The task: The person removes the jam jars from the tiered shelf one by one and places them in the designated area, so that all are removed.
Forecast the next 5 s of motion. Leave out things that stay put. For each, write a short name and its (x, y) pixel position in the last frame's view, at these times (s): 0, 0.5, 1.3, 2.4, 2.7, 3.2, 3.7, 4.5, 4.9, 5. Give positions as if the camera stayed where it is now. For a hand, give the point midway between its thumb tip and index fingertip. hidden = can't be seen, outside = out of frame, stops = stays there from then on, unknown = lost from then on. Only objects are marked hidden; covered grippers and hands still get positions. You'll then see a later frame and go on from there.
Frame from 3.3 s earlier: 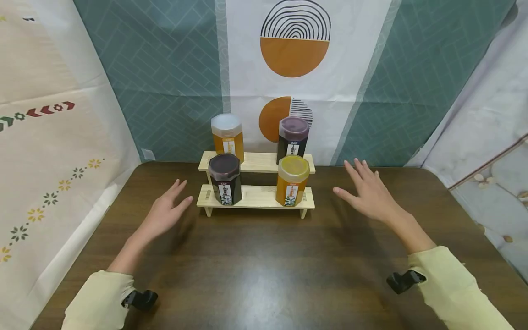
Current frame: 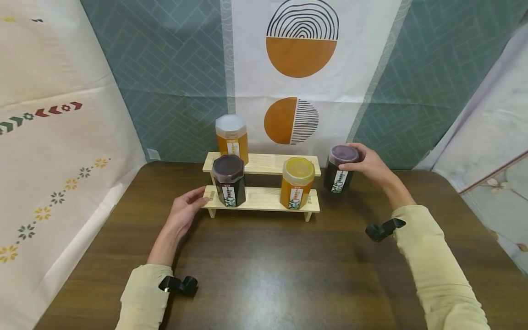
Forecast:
dark jam jar with light purple lid: (341, 169) (336, 179) stops
orange jam jar with white lid: (233, 139) (233, 139) (233, 139) (233, 139) (233, 140) (232, 139) (262, 126) (325, 123) (354, 134) (360, 138)
right hand: (340, 156) (336, 171) (343, 129) (227, 122) (223, 126) (224, 124) (256, 105) (321, 103) (351, 118) (358, 122)

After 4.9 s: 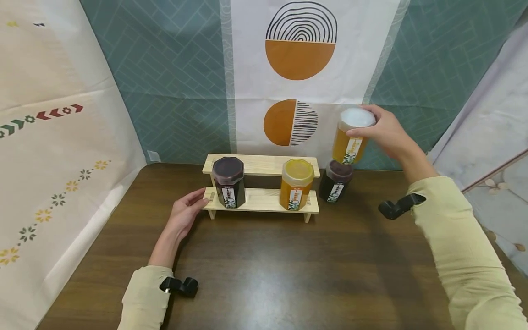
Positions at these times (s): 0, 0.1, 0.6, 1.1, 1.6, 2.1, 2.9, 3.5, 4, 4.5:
orange jam jar with white lid: (352, 137) (358, 140) (378, 161) (373, 183) stops
orange jam jar with yellow lid: (297, 184) (297, 184) (297, 184) (297, 184) (297, 184) (297, 184) (297, 184) (298, 185) (308, 188) (339, 193)
right hand: (349, 120) (356, 124) (378, 147) (374, 172) (377, 175) (386, 157) (306, 166) (295, 174) (306, 178) (338, 181)

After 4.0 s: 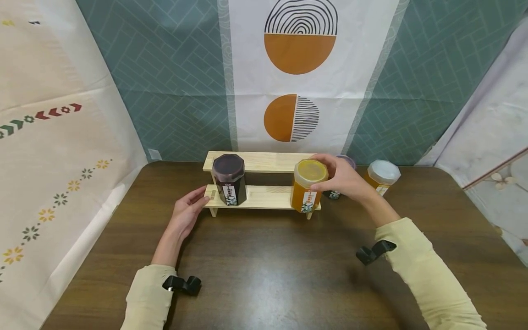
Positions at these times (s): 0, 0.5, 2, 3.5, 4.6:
orange jam jar with yellow lid: (309, 185) (341, 189) (342, 205) stops
dark jam jar with dark lid: (229, 180) (229, 180) (229, 180) (232, 179) (289, 155)
right hand: (307, 174) (340, 177) (328, 164) (225, 168) (288, 140)

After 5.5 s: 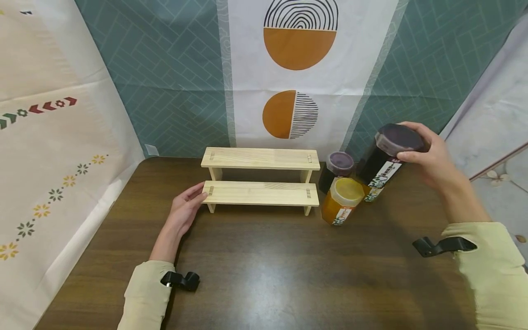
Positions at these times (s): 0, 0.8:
dark jam jar with dark lid: (389, 156) (391, 204)
right hand: (394, 140) (396, 193)

